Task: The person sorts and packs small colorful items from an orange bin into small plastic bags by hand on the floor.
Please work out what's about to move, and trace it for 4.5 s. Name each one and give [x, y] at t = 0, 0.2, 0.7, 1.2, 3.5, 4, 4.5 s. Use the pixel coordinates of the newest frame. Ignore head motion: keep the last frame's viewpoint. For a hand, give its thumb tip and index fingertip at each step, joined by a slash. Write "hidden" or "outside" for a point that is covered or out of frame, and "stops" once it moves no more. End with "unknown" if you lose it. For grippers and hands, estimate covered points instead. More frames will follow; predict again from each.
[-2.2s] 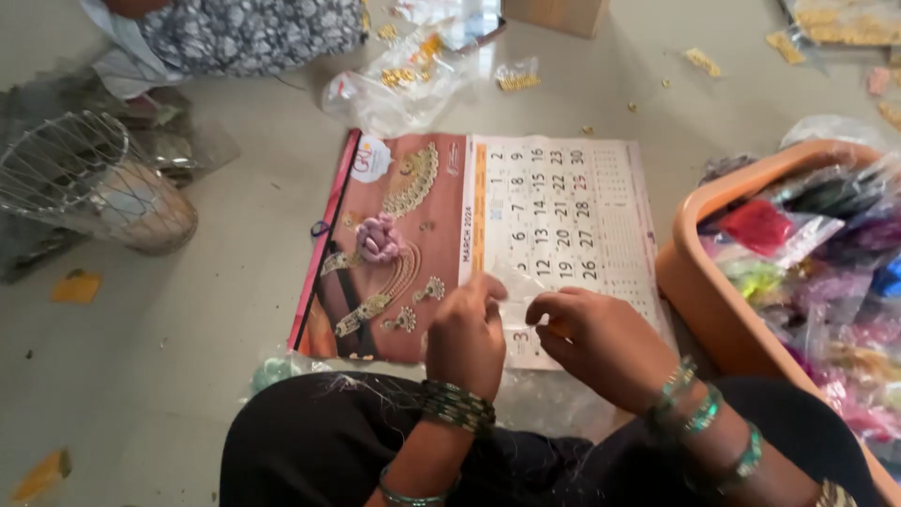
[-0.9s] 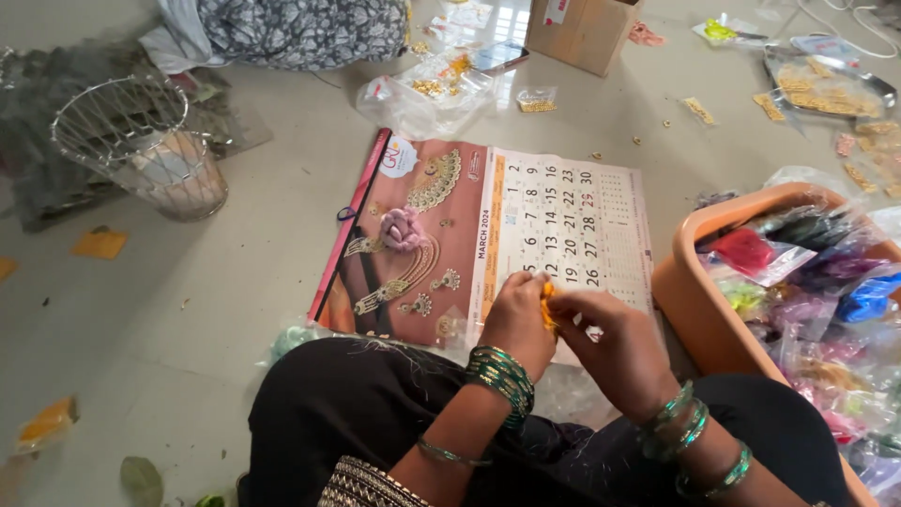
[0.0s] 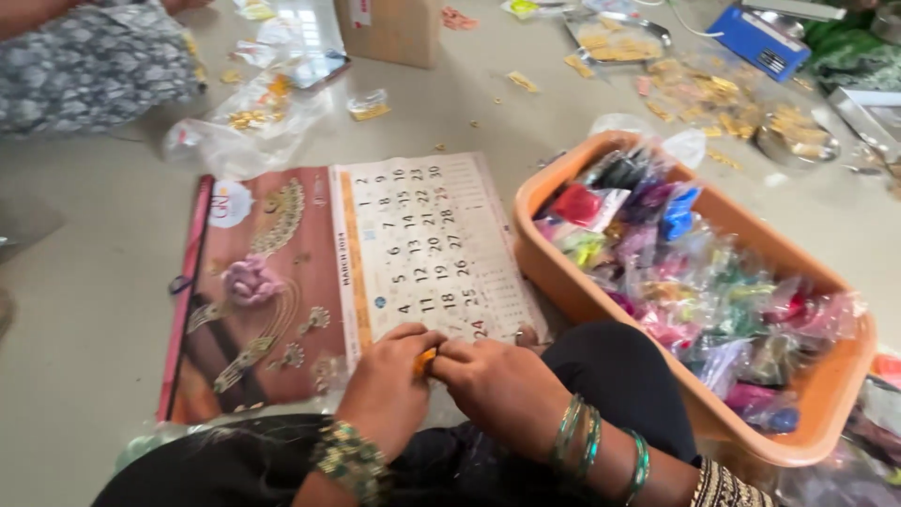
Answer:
orange thread bundle: [425, 362] [459, 353] [445, 338] [622, 235] hidden hidden [567, 200]
small clear plastic bag: [443, 346] [456, 345] [465, 331] [622, 238] hidden hidden [568, 197]
packet of pale green thread: [141, 449] [141, 449] [141, 449] [141, 449] [101, 371] [488, 272] [608, 189]
left hand: [423, 366]/[438, 339] [432, 362]/[454, 331] [464, 353]/[467, 347] [385, 300]/[421, 324] [95, 385]/[89, 365] [337, 320]/[347, 305] [20, 497]/[5, 492]
right hand: [452, 389]/[436, 374] [472, 392]/[471, 379] [532, 275]/[541, 270] [647, 226]/[652, 230] [491, 227]/[488, 208] [473, 296]/[475, 274] [600, 197]/[649, 186]

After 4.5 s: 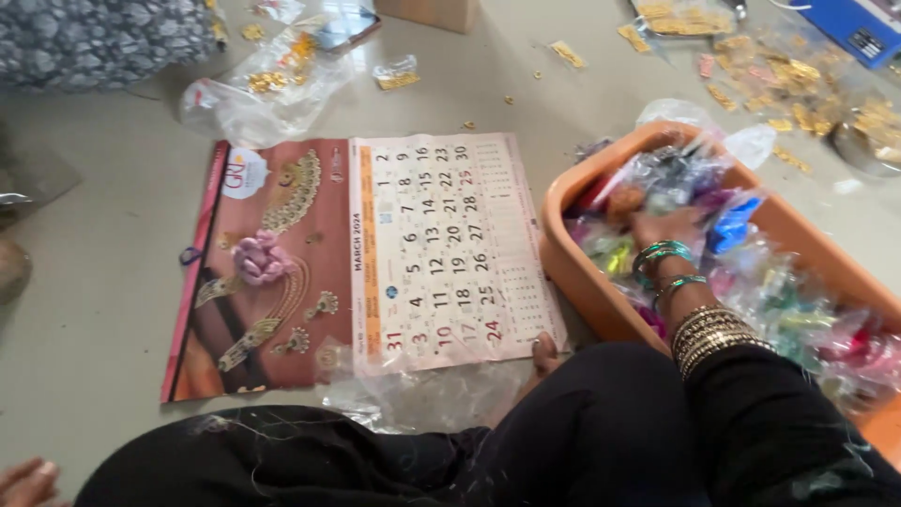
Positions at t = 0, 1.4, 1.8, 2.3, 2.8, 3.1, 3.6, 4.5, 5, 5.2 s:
packet of pale green thread: [664, 197] [642, 231] stops
pink thread bundle: [262, 258] [262, 258] [262, 258] [262, 258] [262, 258] [262, 258] [262, 258] [262, 258] [298, 278] [392, 296]
small clear plastic bag: hidden hidden hidden [439, 356] [409, 368] [406, 395] [409, 431] [265, 375] [310, 370] [308, 394]
left hand: [41, 461]/[30, 455] [326, 336]/[316, 320] [333, 345]/[326, 325] [410, 368]/[424, 358] [393, 360]/[403, 353] [390, 367]/[388, 371] [407, 411]/[394, 417] [273, 368]/[267, 382] [306, 355]/[309, 351] [277, 364]/[281, 367]
right hand: [653, 206]/[715, 198] [469, 379]/[484, 358] [447, 379]/[448, 375] [443, 308]/[433, 306] [413, 337]/[401, 331] [442, 429]/[454, 427] [421, 456]/[397, 425] [326, 337]/[313, 301] [303, 286]/[285, 279] [390, 288]/[389, 290]

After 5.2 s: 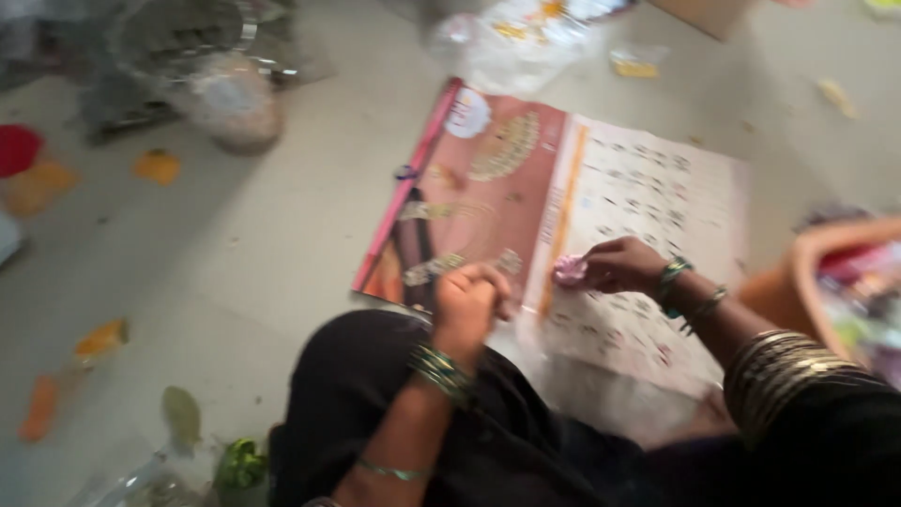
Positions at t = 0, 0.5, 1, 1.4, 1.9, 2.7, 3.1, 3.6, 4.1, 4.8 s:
pink thread bundle: [570, 269] [642, 307] [756, 283] [750, 288] [736, 304] [703, 332] [702, 373] [697, 370] [692, 367] [761, 335]
small clear plastic bag: [518, 324] [619, 339] hidden hidden hidden [667, 361] stops
small clear plastic bag: hidden hidden hidden hidden [529, 343] [548, 315] [583, 316] [581, 297] [609, 325] [612, 327]
left hand: [493, 286]/[503, 291] [596, 298]/[603, 297] [589, 380]/[600, 368] [579, 345]/[583, 334] [544, 379]/[511, 319] [541, 310]/[545, 308] [578, 306]/[568, 304] [558, 290]/[562, 276] [598, 327]/[602, 305] [597, 307]/[589, 302]
right hand: [587, 260]/[580, 262] [653, 295]/[621, 275] [745, 267]/[728, 254] [721, 279]/[700, 260] [704, 288]/[689, 277] [682, 297]/[680, 311] [657, 329]/[632, 308] [654, 373]/[646, 341] [643, 334]/[630, 332] [695, 314]/[689, 305]

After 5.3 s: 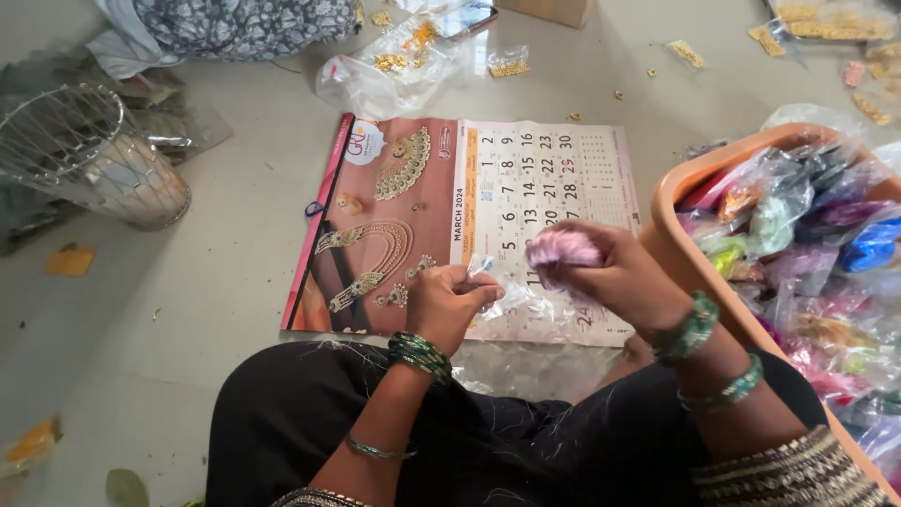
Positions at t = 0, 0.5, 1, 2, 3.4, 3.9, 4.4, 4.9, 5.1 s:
pink thread bundle: [560, 253] [550, 275] [542, 285] [506, 308] [524, 289] [520, 300] [515, 287] [494, 292] [500, 285]
small clear plastic bag: [493, 286] [500, 296] [504, 302] [490, 300] [519, 314] [505, 306] [508, 294] [494, 296] [496, 295]
left hand: [497, 291]/[491, 286] [501, 281]/[492, 277] [503, 279]/[491, 276] [484, 278]/[483, 252] [500, 303]/[502, 273] [491, 306]/[491, 291] [495, 293]/[500, 279] [483, 294]/[489, 270] [493, 289]/[498, 264]
right hand: [550, 274]/[540, 249] [526, 293]/[509, 271] [519, 303]/[515, 282] [500, 313]/[489, 293] [507, 286]/[518, 271] [504, 322]/[504, 305] [498, 297]/[504, 282] [493, 300]/[496, 281] [499, 288]/[497, 282]

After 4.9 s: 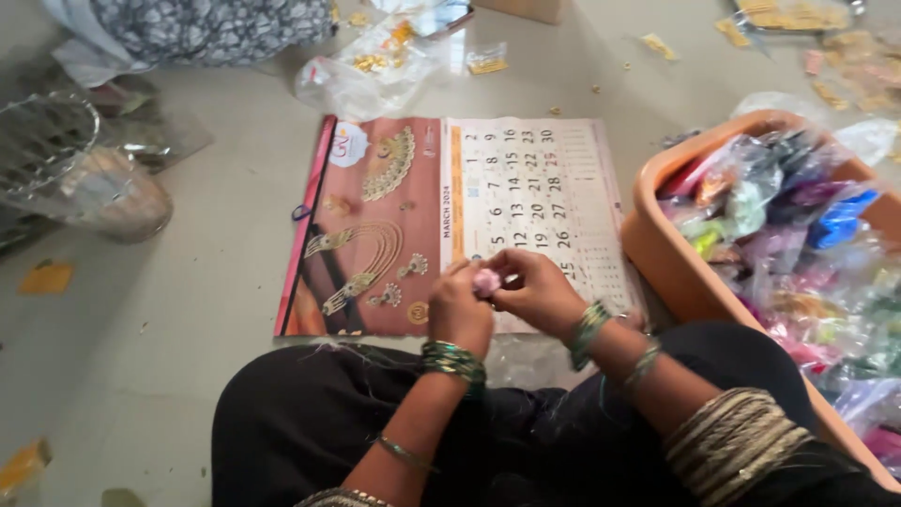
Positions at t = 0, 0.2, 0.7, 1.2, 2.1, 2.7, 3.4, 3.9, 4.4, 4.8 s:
pink thread bundle: [487, 283] [493, 276] [494, 278] [504, 277] [506, 282] [517, 262] [499, 271] [505, 293] [501, 292] [505, 306]
small clear plastic bag: [487, 287] [489, 286] [494, 281] [501, 281] [502, 284] [510, 272] [498, 277] [505, 298] [501, 298] [507, 315]
left hand: [476, 285]/[481, 262] [486, 280]/[490, 255] [485, 285]/[490, 248] [500, 278]/[485, 250] [495, 283]/[493, 289] [492, 268]/[487, 259] [504, 281]/[510, 261] [497, 287]/[512, 286] [481, 270]/[520, 278] [514, 334]/[525, 296]
right hand: [487, 290]/[488, 272] [493, 278]/[490, 273] [506, 275]/[500, 272] [506, 276]/[491, 266] [494, 283]/[493, 278] [534, 235]/[506, 233] [526, 257]/[511, 242] [529, 301]/[498, 274] [517, 289]/[500, 259] [505, 298]/[495, 282]

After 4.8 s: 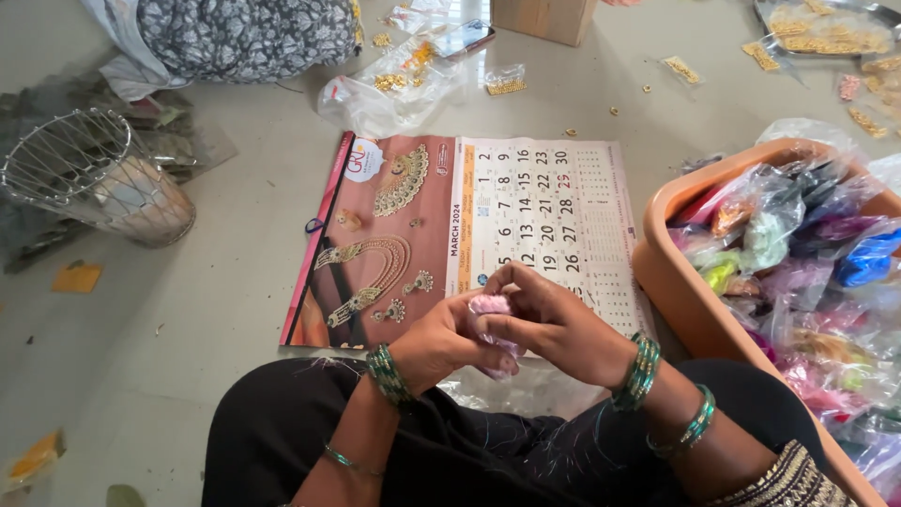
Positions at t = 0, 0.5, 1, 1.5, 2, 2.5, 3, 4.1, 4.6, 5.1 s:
pink thread bundle: [493, 327] [489, 345] [486, 334] [487, 321] [489, 308] [551, 325] [806, 224] [778, 239] stops
small clear plastic bag: [494, 335] [489, 348] [487, 337] [488, 324] [490, 310] [552, 322] [805, 227] [778, 239] stops
left hand: [501, 356]/[516, 317] [501, 358]/[508, 294] [505, 364]/[500, 292] [497, 358]/[493, 292] [490, 314]/[493, 275] [547, 340]/[538, 261] [526, 312]/[513, 262] [487, 315]/[479, 288] [485, 396]/[465, 328] [476, 351]/[465, 301]
right hand: [491, 319]/[484, 302] [499, 316]/[490, 318] [505, 318]/[483, 284] [467, 333]/[460, 329] [511, 291]/[511, 273] [564, 292]/[566, 297] [849, 227]/[855, 229] outside [790, 334]/[786, 308] outside

